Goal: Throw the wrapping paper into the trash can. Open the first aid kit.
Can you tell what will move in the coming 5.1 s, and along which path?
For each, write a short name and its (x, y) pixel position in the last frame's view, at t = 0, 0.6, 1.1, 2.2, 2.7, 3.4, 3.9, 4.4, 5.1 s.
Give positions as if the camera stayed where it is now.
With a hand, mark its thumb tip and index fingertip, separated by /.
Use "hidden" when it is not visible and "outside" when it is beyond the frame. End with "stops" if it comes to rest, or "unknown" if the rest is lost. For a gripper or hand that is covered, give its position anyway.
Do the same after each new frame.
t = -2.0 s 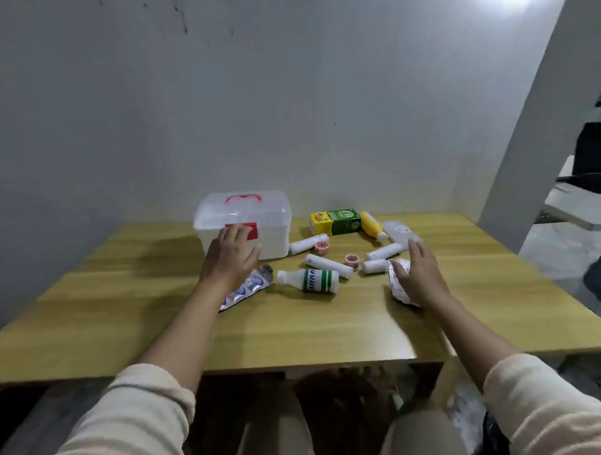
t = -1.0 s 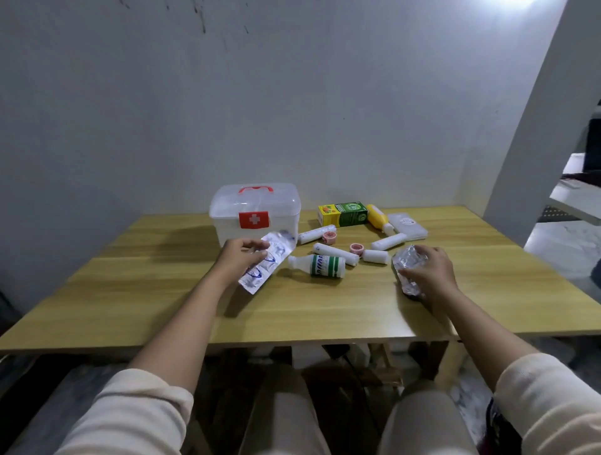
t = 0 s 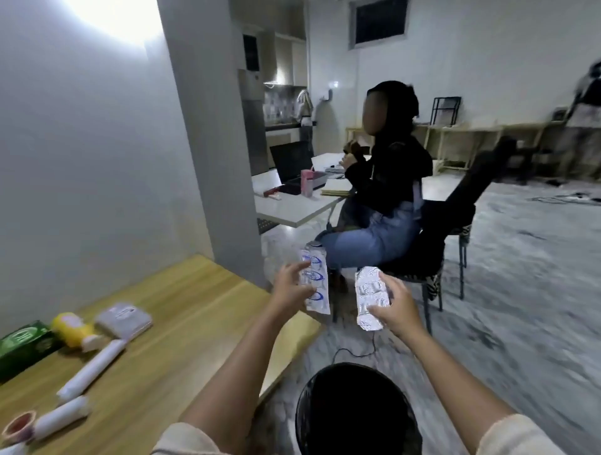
blue-printed foil wrapper: (315, 279) (368, 384) (350, 419) hidden hidden hidden hidden hidden hidden
crumpled silver foil wrapper: (371, 298) (398, 403) (371, 445) outside hidden hidden hidden hidden hidden
left hand: (312, 290)/(311, 264) (360, 395)/(360, 376) (348, 421)/(338, 411) (315, 297)/(303, 273) outside outside outside outside outside
right hand: (367, 312)/(377, 279) (401, 411)/(405, 383) (378, 435)/(382, 416) (349, 307)/(349, 284) (45, 352)/(35, 324) outside outside outside outside

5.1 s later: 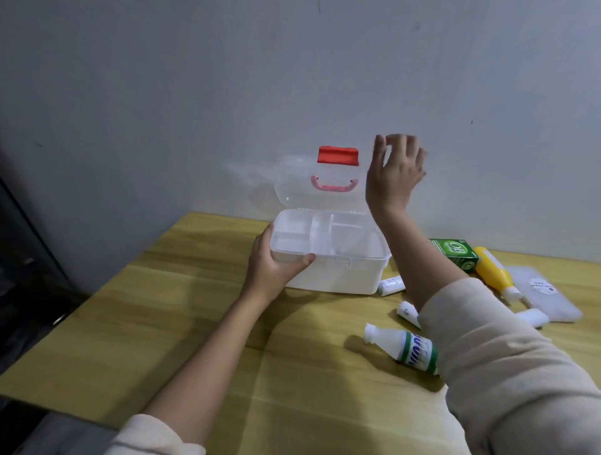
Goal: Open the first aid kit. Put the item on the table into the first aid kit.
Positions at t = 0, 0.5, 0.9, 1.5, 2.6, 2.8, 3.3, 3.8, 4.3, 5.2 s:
translucent first aid kit with red handle: (329, 250) (330, 248) (334, 251) (339, 260) stops
green and yellow carton: (451, 255) (451, 255) (451, 255) (451, 255) (442, 243) (422, 231) (367, 242) (360, 246) (354, 250) (349, 257)
left hand: (315, 255)/(282, 223) (315, 258)/(279, 224) (319, 263)/(283, 223) (321, 263)/(283, 226) (321, 261)/(284, 229) (325, 261)/(287, 229) (333, 263)/(304, 224) stops
right hand: (383, 138)/(381, 147) (393, 165)/(390, 147) (386, 196)/(392, 174) (389, 205)/(391, 197) (423, 239)/(442, 222) (404, 226)/(418, 206) (351, 252)/(357, 220) (351, 255)/(356, 228) (347, 264)/(347, 234) (357, 257)/(340, 246)

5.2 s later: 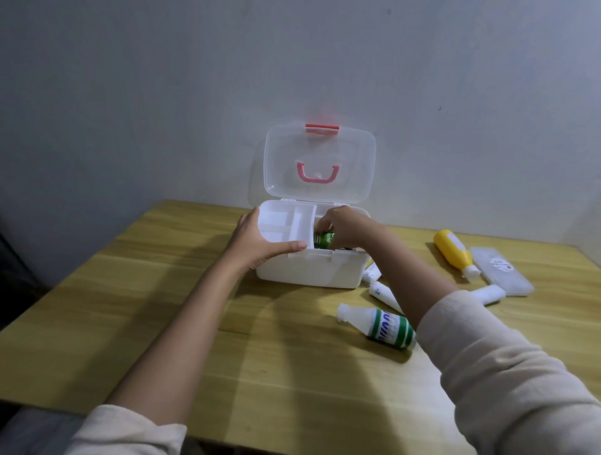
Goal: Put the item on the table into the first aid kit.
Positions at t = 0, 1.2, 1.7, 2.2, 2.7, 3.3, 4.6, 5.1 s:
green and yellow carton: (324, 240) (351, 247) stops
flat translucent plastic case: (502, 271) (496, 263) (511, 263) (385, 200) (337, 230) (329, 233) stops
white bottle with green label: (379, 325) (379, 325) (379, 325) (379, 325) (379, 325) (379, 325) (366, 319) (374, 209)
left hand: (305, 243)/(277, 208) (304, 242)/(278, 212) (307, 245)/(282, 217) (310, 245)/(281, 214) (309, 244)/(277, 214) (307, 244)/(274, 212) (304, 241)/(259, 216) (311, 246)/(268, 220)
right hand: (332, 240)/(315, 230) (487, 265)/(509, 256) (488, 275)/(509, 272) (387, 223)/(396, 192) (338, 243)/(342, 214) (334, 249)/(334, 226) (352, 317)/(359, 321) (370, 190)/(367, 192)

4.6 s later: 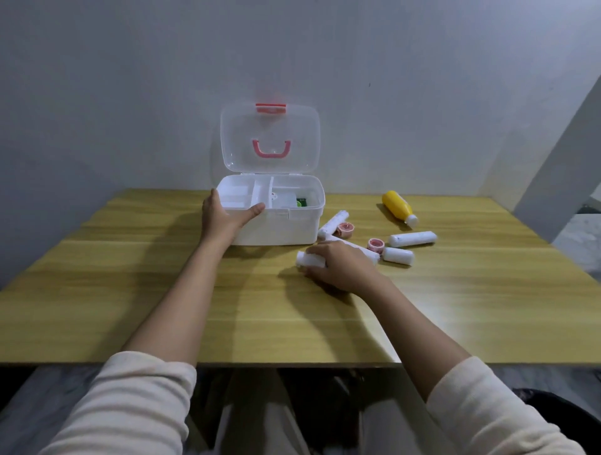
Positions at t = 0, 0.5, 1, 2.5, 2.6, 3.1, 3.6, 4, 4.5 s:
white bottle with green label: (321, 262) (316, 165) (281, 194) stops
yellow bottle with white cap: (399, 207) (399, 207) (399, 207) (398, 205) (399, 205) (376, 167) (321, 165) (311, 195) (301, 202)
left hand: (263, 204)/(221, 188) (268, 205)/(230, 191) (267, 204)/(232, 186) stops
right hand: (308, 259)/(315, 264) (309, 147)/(308, 151) (270, 190)/(276, 182) (397, 214)/(414, 209) (403, 216)/(411, 215) (382, 174)/(388, 179) (334, 154)/(337, 145) (310, 180)/(311, 168) (299, 196)/(298, 185)

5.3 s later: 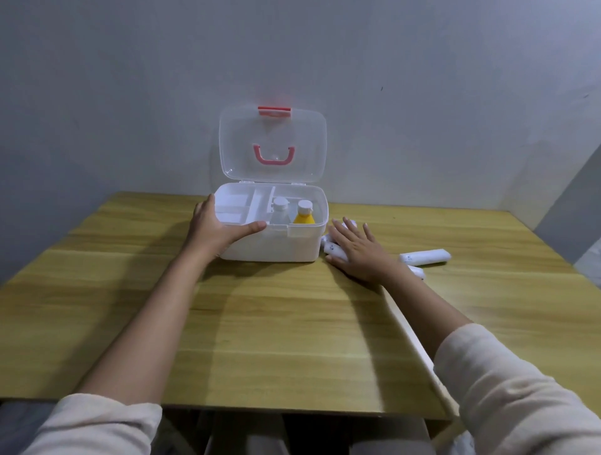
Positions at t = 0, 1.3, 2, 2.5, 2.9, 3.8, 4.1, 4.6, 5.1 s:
long white bandage roll: (338, 234) (358, 154) (314, 177) (312, 185) (310, 192) (316, 197) (319, 194) (317, 194) (314, 194)
long white bandage roll: (346, 257) (357, 174) (319, 190) (319, 191) (317, 196) hidden hidden hidden hidden
right hand: (328, 254)/(329, 222) (353, 152)/(360, 148) (303, 189)/(312, 179) (307, 195)/(309, 175) (307, 194)/(307, 190) (315, 201)/(311, 195) (319, 203)/(314, 199) (315, 208)/(308, 207) (314, 201)/(309, 198)

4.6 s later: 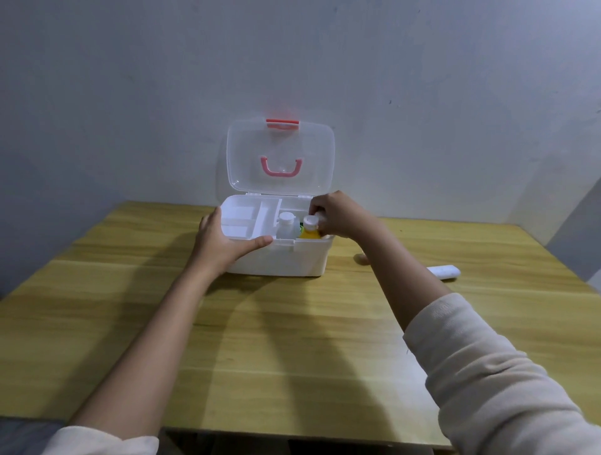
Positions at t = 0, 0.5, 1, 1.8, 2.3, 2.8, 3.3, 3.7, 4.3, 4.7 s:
white bandage roll: (442, 273) (442, 273) (442, 273) (416, 279) (397, 231) (262, 180) hidden hidden hidden hidden
short white bandage roll: hidden hidden hidden (407, 284) (398, 238) (269, 187) (261, 204) (256, 216) (247, 234) (236, 236)
left hand: (269, 237)/(236, 207) (269, 236)/(236, 207) (271, 237)/(233, 210) (278, 238)/(231, 213) (273, 247)/(239, 218) (254, 247)/(239, 215) (253, 246)/(227, 213) stops
right hand: (322, 221)/(315, 220) (321, 214)/(316, 211) (343, 211)/(343, 200) (396, 284)/(406, 260) (380, 230)/(384, 217) (254, 181)/(267, 182) (277, 207)/(270, 213) (246, 219)/(252, 204) (244, 234)/(240, 221) (244, 232)/(237, 225)

